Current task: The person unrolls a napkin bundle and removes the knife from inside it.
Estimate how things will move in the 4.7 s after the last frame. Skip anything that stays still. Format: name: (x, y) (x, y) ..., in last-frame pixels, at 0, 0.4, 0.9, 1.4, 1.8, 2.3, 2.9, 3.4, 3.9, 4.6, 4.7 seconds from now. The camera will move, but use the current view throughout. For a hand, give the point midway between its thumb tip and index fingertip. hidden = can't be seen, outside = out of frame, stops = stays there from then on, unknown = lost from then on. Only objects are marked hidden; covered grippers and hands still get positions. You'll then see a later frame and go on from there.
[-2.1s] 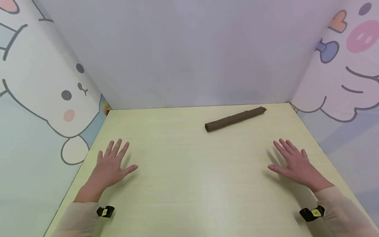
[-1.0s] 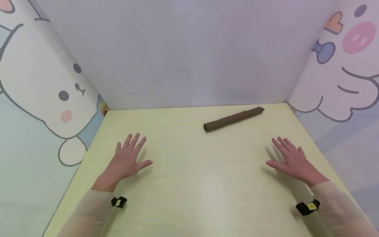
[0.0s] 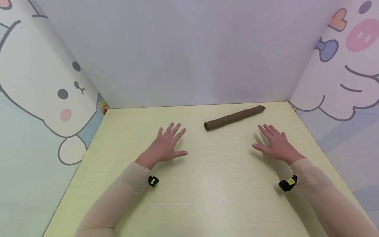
rolled brown cloth napkin: (235, 118) (235, 118) (235, 118) (235, 116) (233, 116) (232, 116) (232, 118) (229, 121) (228, 123) (226, 126) (225, 127)

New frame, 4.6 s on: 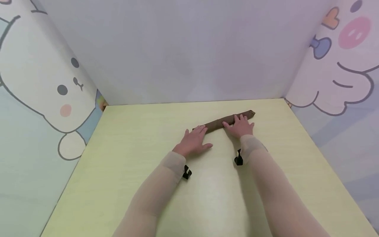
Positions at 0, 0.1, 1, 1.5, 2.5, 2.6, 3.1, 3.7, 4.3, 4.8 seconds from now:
rolled brown cloth napkin: (223, 122) (223, 122) (217, 125) (214, 129) (211, 132) (211, 131) (211, 132) (210, 132) (208, 133) (208, 134)
left hand: (210, 136) (210, 137) (206, 142) (204, 150) (202, 155) (200, 153) (197, 154) (198, 154) (200, 158) (204, 161)

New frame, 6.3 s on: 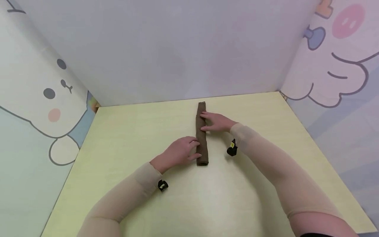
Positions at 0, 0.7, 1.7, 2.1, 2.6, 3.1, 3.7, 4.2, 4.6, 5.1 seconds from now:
rolled brown cloth napkin: (201, 133) (200, 134) (200, 134) (198, 134) (195, 134) (192, 134) stops
left hand: (200, 152) (199, 120) (205, 118) (201, 118) (197, 119) (193, 119) (193, 120) (190, 121) (188, 141) (192, 150)
right hand: (201, 122) (208, 144) (202, 150) (200, 150) (196, 151) (194, 152) (194, 153) (196, 151) (205, 143) (204, 145)

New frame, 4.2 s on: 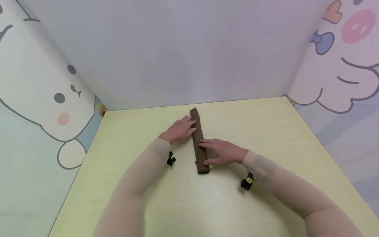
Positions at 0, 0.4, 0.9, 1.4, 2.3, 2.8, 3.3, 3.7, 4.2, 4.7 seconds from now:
left hand: (196, 126) (194, 145) (198, 154) unknown
right hand: (202, 155) (212, 148) (210, 149) (205, 152) stops

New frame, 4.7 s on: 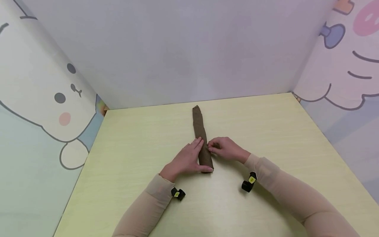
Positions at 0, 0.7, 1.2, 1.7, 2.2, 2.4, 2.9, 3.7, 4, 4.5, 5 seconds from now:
right hand: (209, 151) (209, 150) (211, 152) (211, 153) (211, 152) (210, 151) (211, 149) (219, 156) (220, 157) (216, 157) (210, 158)

